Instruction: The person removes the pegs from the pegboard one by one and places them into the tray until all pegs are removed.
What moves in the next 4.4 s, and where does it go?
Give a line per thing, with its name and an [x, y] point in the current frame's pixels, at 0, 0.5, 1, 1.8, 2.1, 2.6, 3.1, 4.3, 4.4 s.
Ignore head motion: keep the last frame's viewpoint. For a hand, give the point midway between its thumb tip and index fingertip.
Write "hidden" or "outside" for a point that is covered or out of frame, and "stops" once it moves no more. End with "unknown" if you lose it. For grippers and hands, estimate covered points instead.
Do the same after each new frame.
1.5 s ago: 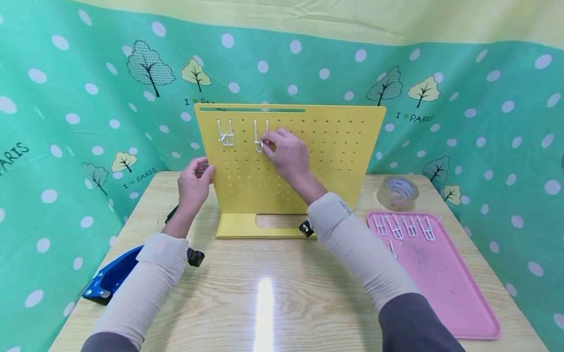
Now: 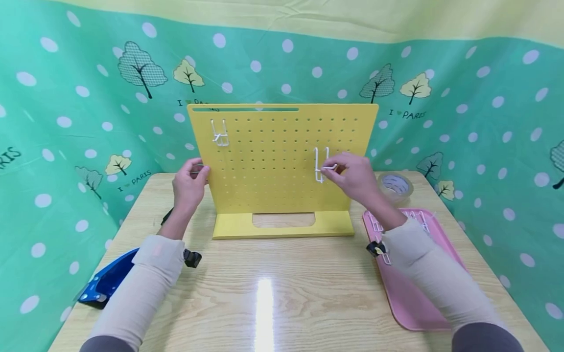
white wire peg hook: [321, 166] [370, 184] [405, 211] [408, 250] stops
right hand: [320, 169] [369, 188] [405, 215] [406, 254] [405, 256] [415, 238] [391, 199] [249, 140] [238, 139]

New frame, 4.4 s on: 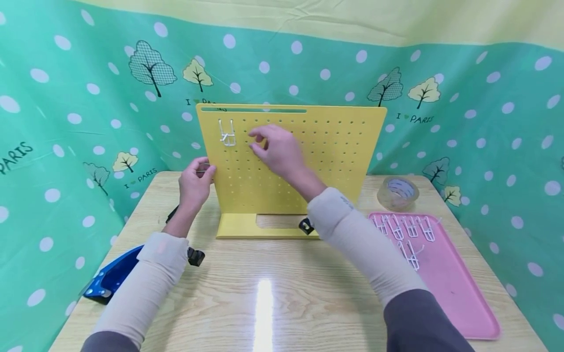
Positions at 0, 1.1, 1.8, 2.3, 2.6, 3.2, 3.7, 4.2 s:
white wire peg hook: [227, 135] [225, 133] [226, 135] [266, 153] [292, 162] [359, 187] [414, 213] [432, 247]
right hand: [245, 139] [220, 132] [222, 135] [262, 154] [289, 163] [359, 187] [415, 212] [432, 249]

